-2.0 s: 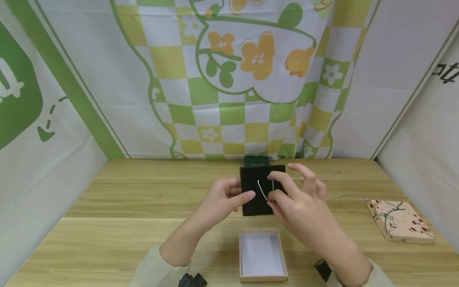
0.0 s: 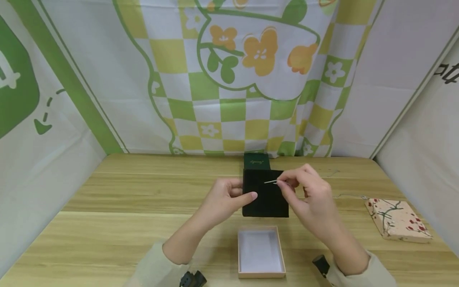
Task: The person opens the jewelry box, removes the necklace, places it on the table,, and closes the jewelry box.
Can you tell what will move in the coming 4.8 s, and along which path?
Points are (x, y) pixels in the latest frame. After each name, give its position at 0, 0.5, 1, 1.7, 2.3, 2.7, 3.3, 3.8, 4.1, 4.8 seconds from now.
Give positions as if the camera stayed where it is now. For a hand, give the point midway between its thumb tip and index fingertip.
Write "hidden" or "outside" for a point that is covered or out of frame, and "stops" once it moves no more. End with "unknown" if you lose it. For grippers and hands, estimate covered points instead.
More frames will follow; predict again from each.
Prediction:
black square foam insert: (265, 193) (266, 197) (266, 198) (264, 199) (263, 201) (263, 201) (261, 201) (259, 199) stops
thin silver necklace: (274, 182) (277, 183) (279, 183) (283, 183) (285, 183) (287, 183) (295, 180) (303, 176) (308, 173) (316, 170)
left hand: (251, 191) (253, 196) (251, 196) (239, 199) stops
right hand: (270, 182) (275, 180) (281, 179) (287, 176) (292, 176) (295, 174) (308, 167) (322, 160) (332, 155) (345, 150)

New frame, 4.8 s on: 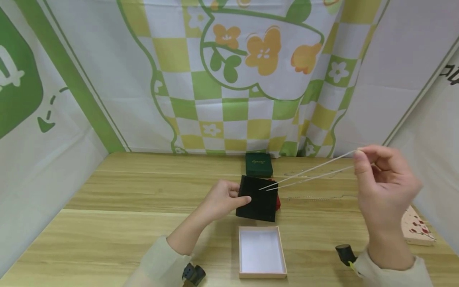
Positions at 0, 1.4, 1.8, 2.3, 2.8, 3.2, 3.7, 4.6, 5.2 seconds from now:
thin silver necklace: (319, 171) (336, 178) (319, 186) (317, 193) (312, 216) (316, 228) (327, 236) (337, 237) (337, 237)
right hand: (349, 151) (359, 148) (320, 152) (319, 168) (313, 185) (319, 193) (339, 197) (356, 214) (364, 222)

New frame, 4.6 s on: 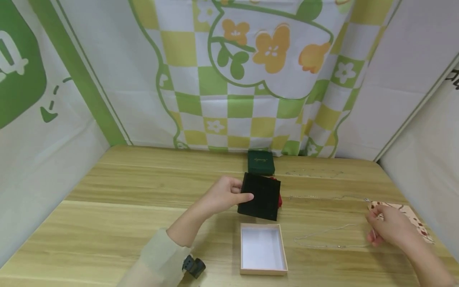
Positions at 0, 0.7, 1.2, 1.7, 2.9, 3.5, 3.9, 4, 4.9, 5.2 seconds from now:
black square foam insert: (260, 197) (260, 197) (261, 198) (261, 197) (257, 195) (255, 194) (253, 196) (253, 197) (253, 203) (253, 206)
thin silver necklace: (337, 237) (337, 237) (342, 238) (353, 241) stops
peach jewelry box base with white interior: (263, 250) (263, 250) (263, 250) (263, 250) (263, 249) (267, 214) (262, 206) (263, 206) (256, 204) (254, 206)
left hand: (246, 194) (247, 196) (246, 198) (246, 197) (235, 196) (236, 195) (232, 197) (231, 197) (235, 206) (238, 208)
right hand: (357, 214) (364, 222) unknown

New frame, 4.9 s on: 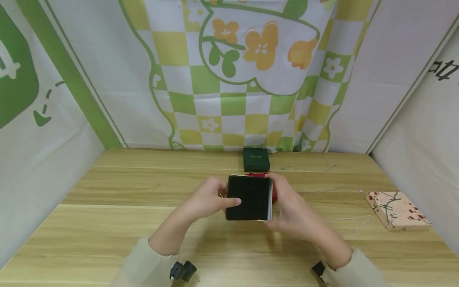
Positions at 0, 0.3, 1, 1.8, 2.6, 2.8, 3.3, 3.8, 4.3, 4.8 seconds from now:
black square foam insert: (248, 198) (249, 200) (253, 192) (253, 192) (248, 200) (249, 201) (248, 202) (256, 194) (267, 188) (266, 189)
peach jewelry box base with white interior: (251, 199) (249, 200) (254, 192) (253, 193) (248, 201) (249, 202) (249, 203) (257, 194) (268, 187) (268, 189)
left hand: (231, 201) (234, 203) (234, 184) (236, 193) (231, 189) (232, 189) (230, 190) (238, 177) (242, 186) (242, 188)
right hand: (260, 197) (258, 199) (261, 193) (261, 194) (257, 199) (257, 200) (257, 201) (265, 194) (276, 188) (276, 186)

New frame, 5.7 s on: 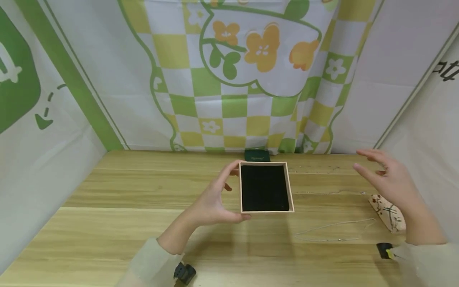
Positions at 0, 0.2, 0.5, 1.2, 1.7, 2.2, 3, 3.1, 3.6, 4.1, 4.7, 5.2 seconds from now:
black square foam insert: (265, 188) (267, 190) (268, 191) (269, 193) (269, 193) (268, 193) (259, 196) (255, 196) hidden hidden hidden hidden
peach jewelry box base with white interior: (266, 187) (268, 189) (269, 190) (270, 192) (270, 192) (270, 192) (267, 196) (265, 197) (248, 195) hidden hidden hidden
peach floral jewelry box lid: (389, 213) (389, 213) (389, 213) (395, 213) (373, 192) (325, 174) (287, 180) (282, 182) (271, 188) stops
right hand: (345, 158) (365, 165) (379, 184) (377, 199) (356, 181) (317, 171) (278, 184) (273, 186) (259, 195) (254, 198) (269, 169) (273, 175)

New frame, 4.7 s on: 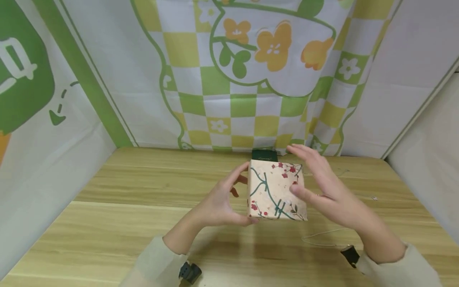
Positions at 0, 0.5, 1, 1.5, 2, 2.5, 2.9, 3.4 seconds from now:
peach floral jewelry box lid: (277, 191) (278, 190) (277, 193) (276, 195) (280, 198) (281, 221) (278, 231) (277, 235)
left hand: (249, 190) (252, 190) (247, 178) (249, 181) (253, 191) (251, 212) (249, 217) (249, 223)
right hand: (278, 170) (282, 176) (280, 178) (280, 179) (286, 188) (286, 211) (283, 220) (281, 227)

